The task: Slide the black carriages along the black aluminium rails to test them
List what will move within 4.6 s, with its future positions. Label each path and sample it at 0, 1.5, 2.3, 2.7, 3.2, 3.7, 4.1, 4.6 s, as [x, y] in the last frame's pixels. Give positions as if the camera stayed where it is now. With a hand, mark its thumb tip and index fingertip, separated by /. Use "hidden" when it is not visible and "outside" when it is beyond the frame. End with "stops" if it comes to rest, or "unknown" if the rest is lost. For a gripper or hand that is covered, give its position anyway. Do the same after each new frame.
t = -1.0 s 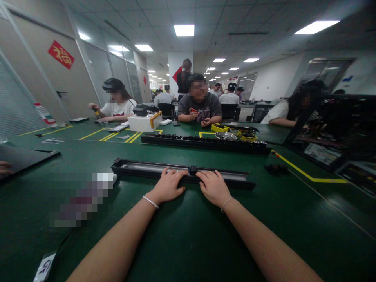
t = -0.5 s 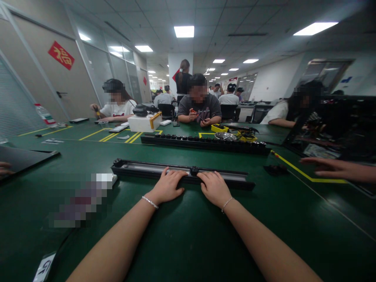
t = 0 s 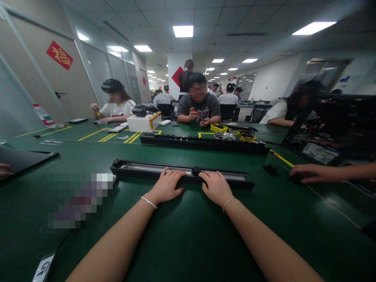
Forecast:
small black carriage: [196, 171] [208, 171] [210, 172] [213, 173] [218, 172] [223, 172] [228, 172] [235, 172]
right hand: [204, 183]/[198, 175] [207, 172]/[211, 174] [208, 173]/[207, 169] [210, 173]/[210, 169] [218, 173]/[218, 170] [220, 172]/[222, 170] [225, 172]/[227, 170] [232, 173]/[234, 168]

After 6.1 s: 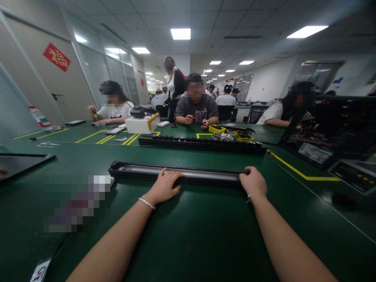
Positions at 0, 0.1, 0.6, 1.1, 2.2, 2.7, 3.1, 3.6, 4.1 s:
small black carriage: [247, 172] [248, 172] hidden hidden [281, 190] stops
small black carriage: [115, 165] [115, 165] [115, 165] [115, 165] [115, 166] [119, 166] [122, 166] [125, 165] [132, 167]
left hand: [179, 188]/[184, 177] [179, 188]/[184, 177] [179, 187]/[184, 177] [179, 187]/[184, 176] [143, 167]/[133, 162] [126, 166]/[114, 164] [127, 167]/[116, 166] [127, 169]/[122, 168] [133, 168]/[128, 168]
right hand: [244, 173]/[245, 169] [245, 173]/[246, 170] [262, 181]/[266, 176] [272, 184]/[279, 178] [232, 173]/[229, 172] [235, 175]/[230, 173] [237, 175]/[232, 174] stops

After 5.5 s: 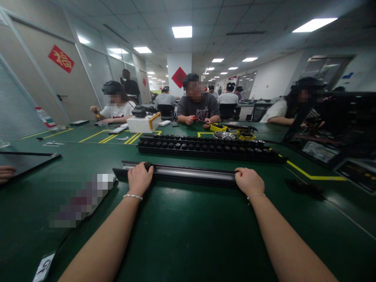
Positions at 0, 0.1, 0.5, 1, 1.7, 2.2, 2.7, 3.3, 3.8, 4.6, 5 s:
small black carriage: [148, 167] [149, 167] [151, 167] [153, 167] [155, 167] [157, 168] [160, 168] [165, 168] [169, 169] [177, 171] [179, 171]
left hand: [151, 167]/[145, 164] [152, 167]/[146, 164] [154, 167]/[148, 164] [155, 167]/[150, 165] [157, 167]/[152, 166] [158, 167]/[154, 167] [161, 168]/[157, 167] [166, 169]/[162, 168] [163, 171]/[165, 168] [169, 176]/[172, 171] [170, 177]/[174, 171]

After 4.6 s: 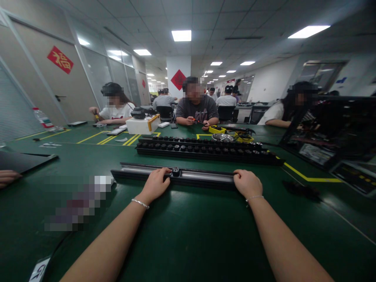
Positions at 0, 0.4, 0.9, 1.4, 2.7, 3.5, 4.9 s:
small black carriage: [176, 172] [178, 172] [181, 172] [184, 173] [194, 172] [197, 173] [208, 172]
left hand: [168, 178]/[171, 173] [168, 179]/[173, 173] [170, 181]/[175, 173] [172, 186]/[179, 173] [179, 193]/[189, 178] stops
right hand: [238, 174]/[234, 174] [237, 174]/[234, 174] [238, 175]/[234, 174] [237, 174]/[235, 174] [199, 185]/[190, 174] [199, 185]/[192, 176] [202, 177]/[202, 177]

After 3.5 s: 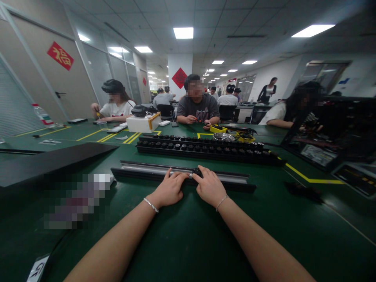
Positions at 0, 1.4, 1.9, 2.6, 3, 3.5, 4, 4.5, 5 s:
small black carriage: [197, 172] [209, 172] [214, 172] [219, 170] [219, 170] [224, 171] [232, 171] [241, 171] [249, 172]
left hand: [180, 192]/[190, 177] [180, 191]/[190, 177] [181, 191]/[190, 177] [181, 191]/[189, 178] [181, 191]/[189, 178] [181, 190]/[189, 178] [180, 189]/[189, 179] [177, 186]/[185, 177] [176, 184]/[183, 177]
right hand: [200, 185]/[192, 176] [203, 177]/[203, 176] [211, 174]/[211, 175] [221, 174]/[217, 170] [221, 174]/[218, 170] [225, 175]/[223, 169] [233, 175]/[232, 168] [239, 175]/[240, 169] [245, 175]/[248, 169]

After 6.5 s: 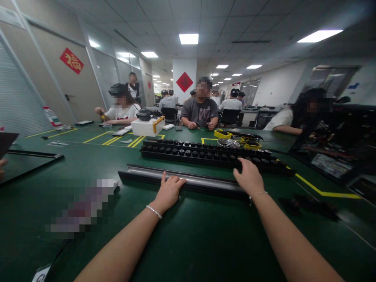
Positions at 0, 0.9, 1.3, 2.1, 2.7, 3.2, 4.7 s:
black aluminium channel rail: [188, 183] [186, 176] [187, 175] [176, 162] [195, 160] stops
long black rail filled with carriages: [213, 158] [205, 155] [206, 154] [202, 148] [196, 163] [195, 171] [214, 181]
left hand: [177, 187]/[187, 182] [188, 178]/[194, 172] [188, 177]/[194, 171] [193, 164]/[196, 160] [190, 180]/[192, 179] [173, 170]/[172, 163] [223, 190]/[215, 176]
right hand: [237, 169]/[238, 159] [199, 164]/[197, 153] [199, 162]/[196, 151] [192, 156]/[188, 144] [184, 172]/[180, 161] [180, 181]/[177, 167] [300, 193]/[292, 189]

